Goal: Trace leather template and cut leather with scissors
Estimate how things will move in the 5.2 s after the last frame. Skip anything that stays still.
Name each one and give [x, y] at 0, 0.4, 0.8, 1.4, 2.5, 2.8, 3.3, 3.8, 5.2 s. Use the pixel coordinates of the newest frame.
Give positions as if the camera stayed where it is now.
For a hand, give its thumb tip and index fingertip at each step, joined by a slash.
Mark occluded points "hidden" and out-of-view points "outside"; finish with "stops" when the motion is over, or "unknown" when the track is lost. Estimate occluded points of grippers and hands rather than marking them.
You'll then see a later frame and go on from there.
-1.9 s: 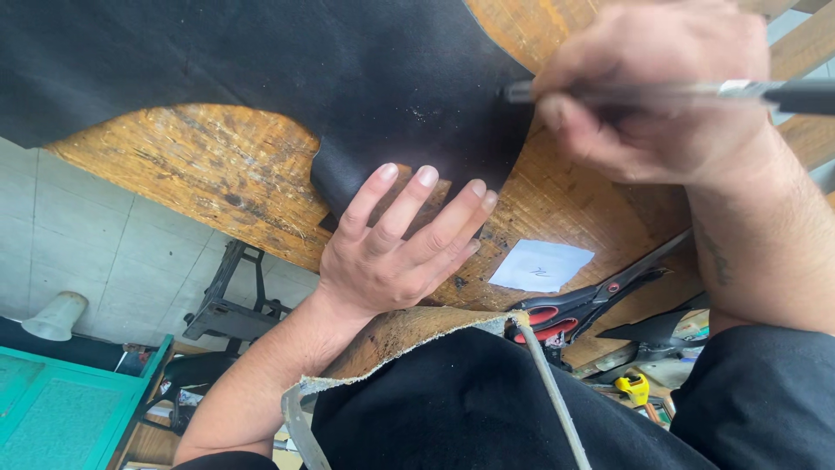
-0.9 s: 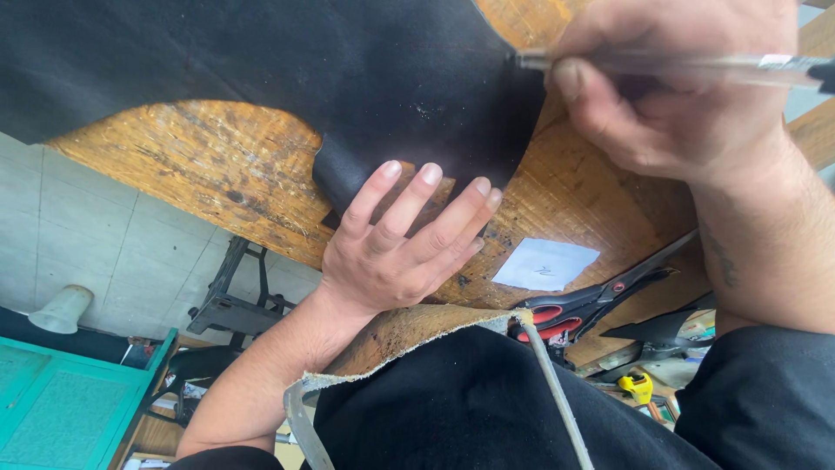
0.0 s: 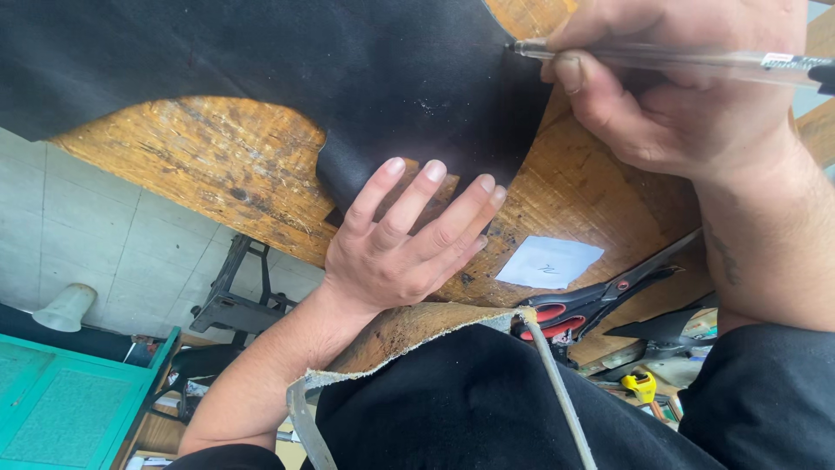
clear ballpoint pen with black cap: [691, 60] [698, 54] [689, 60] [675, 99] [654, 187] [657, 180] [673, 101] [677, 72] [668, 201]
left hand: [482, 233]/[499, 192] [481, 230]/[499, 189] [483, 227]/[499, 189] [482, 229]/[497, 189] [480, 223]/[494, 188] [481, 224]/[495, 189] [478, 219]/[490, 189] [479, 226]/[490, 195] outside
right hand: [563, 55]/[560, 42] [574, 51]/[556, 35] [576, 63]/[555, 68] [551, 93]/[554, 79] [536, 193]/[515, 160] [535, 184]/[517, 156] [553, 84]/[559, 77] [575, 70]/[571, 90] [609, 223]/[535, 238]

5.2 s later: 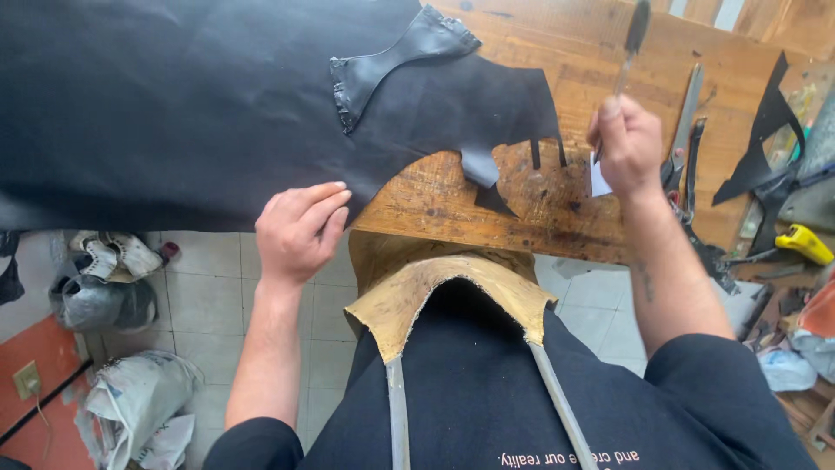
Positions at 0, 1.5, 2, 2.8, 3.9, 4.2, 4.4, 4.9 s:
clear ballpoint pen with black cap: [624, 72] [540, 131] [543, 130] [573, 119] [731, 161] [720, 173] stops
large black leather sheet: [196, 111] [246, 117] [175, 74] stops
hourglass-shaped leather template: [389, 60] [389, 60] [389, 60] [389, 60] [371, 49] [323, 34] [360, 26] [675, 127]
left hand: [345, 206]/[349, 195] [473, 190]/[485, 159] [470, 186]/[484, 157] [469, 189]/[483, 162] [354, 102]/[346, 69] [324, 104]/[314, 92] [367, 93]/[369, 62] [712, 165]/[734, 144]
right hand: [608, 98]/[585, 136] [509, 97]/[509, 94] [512, 93]/[513, 91] [550, 76]/[548, 77] [734, 180]/[739, 172] [704, 201]/[722, 192] [688, 220]/[695, 207] [732, 233]/[743, 217]

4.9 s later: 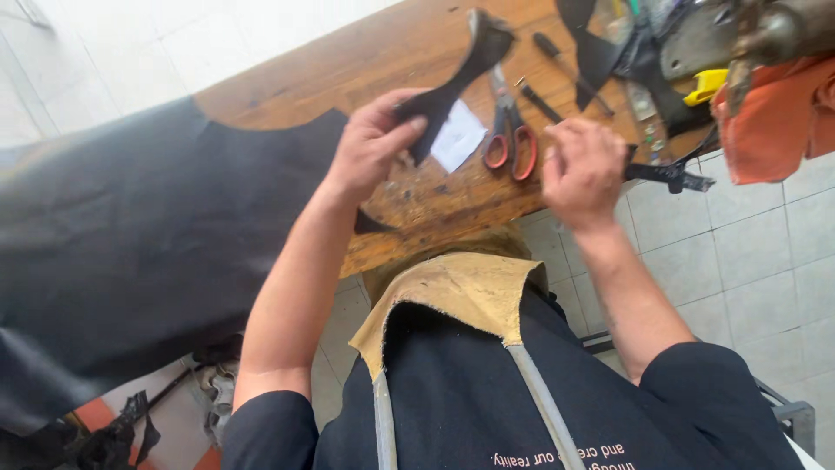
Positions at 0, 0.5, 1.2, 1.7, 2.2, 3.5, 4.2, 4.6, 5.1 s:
large black leather sheet: [137, 255] [137, 255] [137, 255] [175, 252] [185, 269] [207, 288] [206, 282] [218, 270] [230, 272]
hourglass-shaped leather template: [454, 86] [532, 63] [503, 98] stops
scissors with red and black handles: [504, 102] [502, 105] [487, 147] [448, 242] [443, 293] [365, 194] [376, 177] [386, 174] [386, 179]
left hand: [423, 124]/[433, 95] [520, 60]/[513, 14] [314, 257]/[282, 243] [260, 280]/[254, 275] [257, 326]/[260, 324] [337, 279]/[338, 293] [319, 263]/[321, 264] [361, 241]/[358, 235] [376, 227]/[367, 226]
right hand: [552, 147]/[549, 128] [491, 154]/[529, 129] [509, 184]/[513, 168] [478, 274]/[465, 261] [453, 353]/[447, 316] [390, 229]/[399, 219] [377, 238]/[386, 218] [384, 230]/[394, 209] [390, 228]/[399, 209]

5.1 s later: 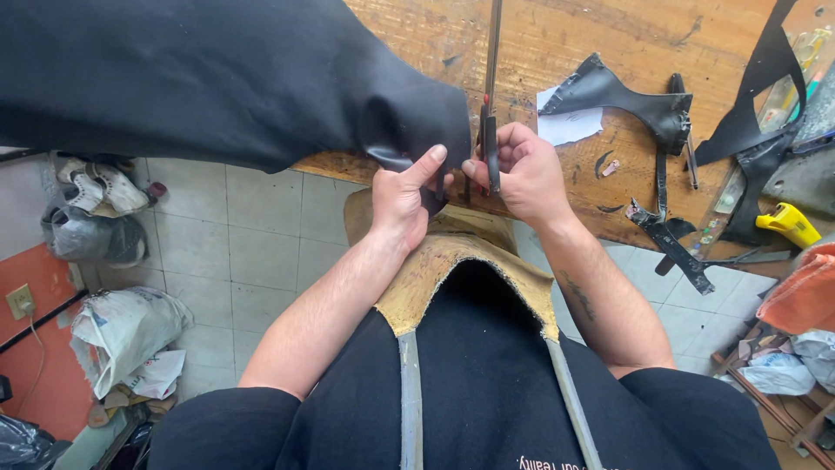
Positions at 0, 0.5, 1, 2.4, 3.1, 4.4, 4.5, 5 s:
large black leather sheet: [202, 78] [229, 74] [236, 88] [265, 93] [279, 90] [286, 85] [286, 81] [288, 77]
scissors with red and black handles: [488, 104] [510, 233] [499, 236] [485, 197] [482, 197] [477, 189] [475, 190] [474, 179]
right hand: [464, 164]/[482, 148] [508, 281]/[520, 267] [506, 288]/[515, 280] [487, 242]/[491, 238] [486, 244]/[491, 245] [480, 233]/[487, 236] [479, 235]/[486, 237] [478, 226]/[484, 230]

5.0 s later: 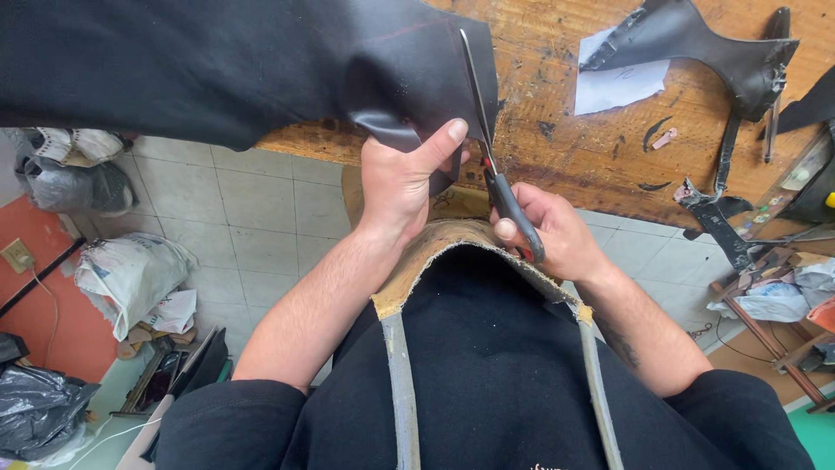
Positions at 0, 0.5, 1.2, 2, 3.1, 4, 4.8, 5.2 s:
large black leather sheet: [209, 63] [205, 62] [211, 72] [208, 73] [209, 76] [206, 79] stops
scissors with red and black handles: [489, 162] [491, 165] [487, 155] [486, 149] [483, 141] [486, 133] [483, 124] [501, 106]
left hand: [466, 126]/[444, 109] [466, 127]/[442, 111] [464, 131]/[439, 109] [468, 131]/[449, 111] [460, 134]/[445, 129] [461, 136]/[446, 143] [461, 141]/[443, 159] [462, 143]/[445, 157]
right hand: [493, 225]/[500, 224] [490, 225]/[500, 223] [489, 218]/[497, 218] [486, 214]/[495, 213] [481, 206]/[491, 207] [484, 196]/[494, 197] [477, 191]/[491, 192] [484, 179]/[498, 188]

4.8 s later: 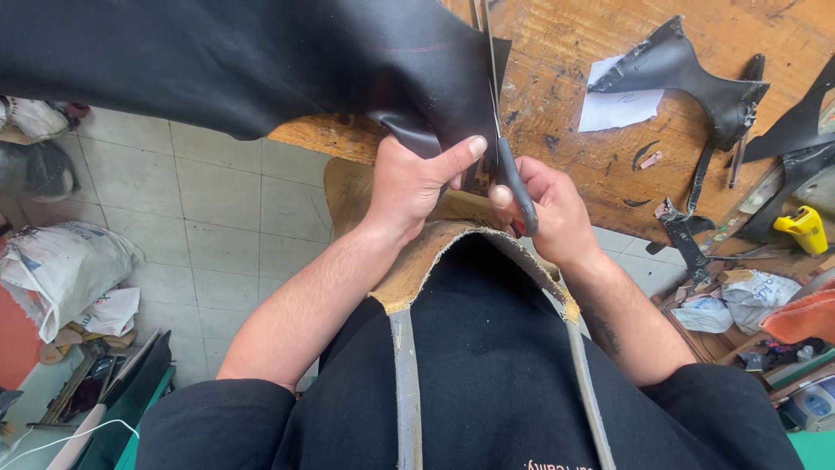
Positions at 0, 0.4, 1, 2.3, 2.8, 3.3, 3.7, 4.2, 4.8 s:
large black leather sheet: [222, 57] [222, 59] [115, 60] [53, 70] [158, 82] [241, 110] [257, 151] [206, 180] [162, 77]
scissors with red and black handles: [498, 131] [519, 114] [546, 15] [444, 196] [319, 199] [378, 184] [428, 191] [659, 144] [319, 236]
left hand: [481, 145]/[460, 161] [480, 147]/[462, 159] [422, 184]/[390, 116] outside outside [322, 262]/[328, 232] [246, 258]/[255, 189] [47, 307]/[15, 195] outside
right hand: [489, 194]/[499, 197] [498, 183]/[509, 193] [473, 118]/[509, 99] [397, 230]/[416, 227] [292, 237]/[312, 224] [348, 230]/[367, 209] [401, 238]/[412, 220] [530, 229]/[552, 194] [298, 256]/[310, 244]

